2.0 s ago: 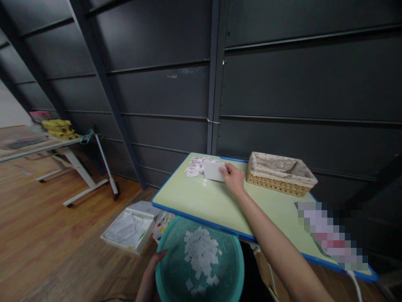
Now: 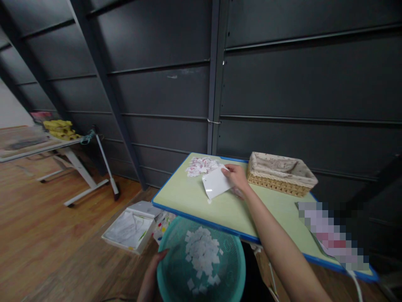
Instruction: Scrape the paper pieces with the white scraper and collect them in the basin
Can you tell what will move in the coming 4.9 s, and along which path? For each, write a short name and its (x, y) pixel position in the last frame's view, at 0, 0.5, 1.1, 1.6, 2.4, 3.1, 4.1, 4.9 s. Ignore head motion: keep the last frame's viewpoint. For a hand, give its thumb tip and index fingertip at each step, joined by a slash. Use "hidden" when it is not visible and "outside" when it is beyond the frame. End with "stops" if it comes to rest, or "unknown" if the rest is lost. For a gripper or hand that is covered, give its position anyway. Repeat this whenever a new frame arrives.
white scraper: (217, 183) (214, 187) (214, 180) (216, 177) (228, 182) (226, 216) (218, 176) (217, 180)
left hand: (174, 252)/(173, 254) (172, 248)/(177, 247) (172, 248)/(176, 246) (174, 248)/(178, 248) (174, 247)/(177, 243) (176, 250)/(177, 239) (174, 251)/(175, 246) (175, 251)/(175, 246)
right hand: (222, 171)/(220, 173) (219, 174)/(218, 175) (222, 169)/(220, 169) (224, 167)/(221, 167) (238, 175)/(235, 179) (239, 217)/(241, 219) (227, 175)/(227, 175) (226, 179)/(226, 179)

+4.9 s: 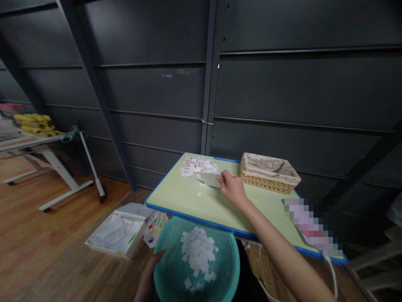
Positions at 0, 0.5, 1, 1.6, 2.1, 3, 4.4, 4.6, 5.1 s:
white scraper: (211, 180) (217, 179) (213, 183) (216, 186) (212, 181) (204, 176) (212, 192) (213, 191) (211, 195)
right hand: (220, 179)/(220, 178) (226, 177)/(226, 178) (223, 180)/(223, 181) (225, 182)/(226, 184) (221, 179)/(221, 180) (212, 173)/(212, 174) (222, 189)/(224, 193) (222, 189)/(224, 192) (220, 192)/(222, 196)

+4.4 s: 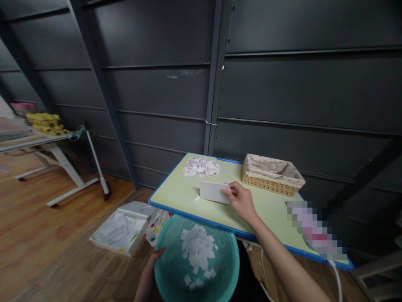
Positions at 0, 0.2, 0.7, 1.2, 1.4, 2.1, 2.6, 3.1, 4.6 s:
white scraper: (215, 192) (216, 191) (213, 195) (214, 192) (216, 191) (222, 193) (227, 195) (223, 199) (219, 207)
left hand: (168, 247)/(170, 244) (167, 246)/(170, 245) (168, 247)/(168, 244) (170, 248)/(170, 243) (170, 247)/(170, 243) (170, 248)/(169, 244) (171, 249)/(171, 244) (170, 249)/(173, 246) (172, 246)/(171, 236)
right hand: (225, 190)/(227, 193) (225, 189)/(227, 193) (223, 193)/(224, 196) (225, 190)/(223, 192) (226, 189)/(224, 189) (232, 192)/(231, 189) (237, 202)/(234, 200) (233, 208)/(230, 207) (232, 210)/(232, 215)

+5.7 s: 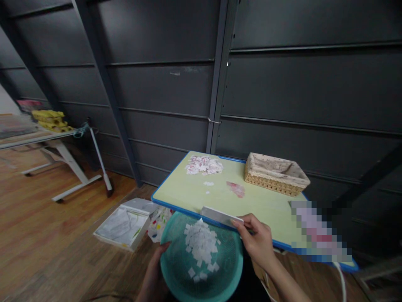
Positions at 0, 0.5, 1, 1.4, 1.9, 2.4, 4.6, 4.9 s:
white scraper: (222, 217) (217, 180) (222, 184) (224, 183) (221, 186) (223, 185) (232, 197) (233, 197)
right hand: (234, 222)/(235, 226) (227, 180)/(227, 183) (232, 183)/(233, 185) (234, 183)/(234, 186) (232, 186)/(231, 189) (233, 186)/(233, 189) (243, 199)/(247, 204) (244, 198)/(248, 204)

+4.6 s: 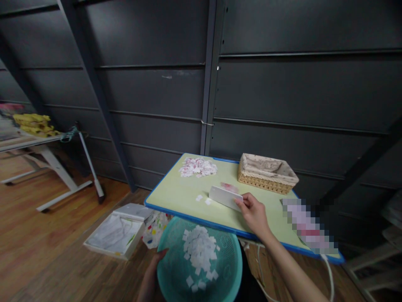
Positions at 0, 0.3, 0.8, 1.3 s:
white scraper: (225, 199) (227, 199) (222, 203) (217, 199)
right hand: (237, 200)/(240, 204) (237, 199)/(241, 205) (234, 204)/(238, 210) (229, 202)/(231, 208)

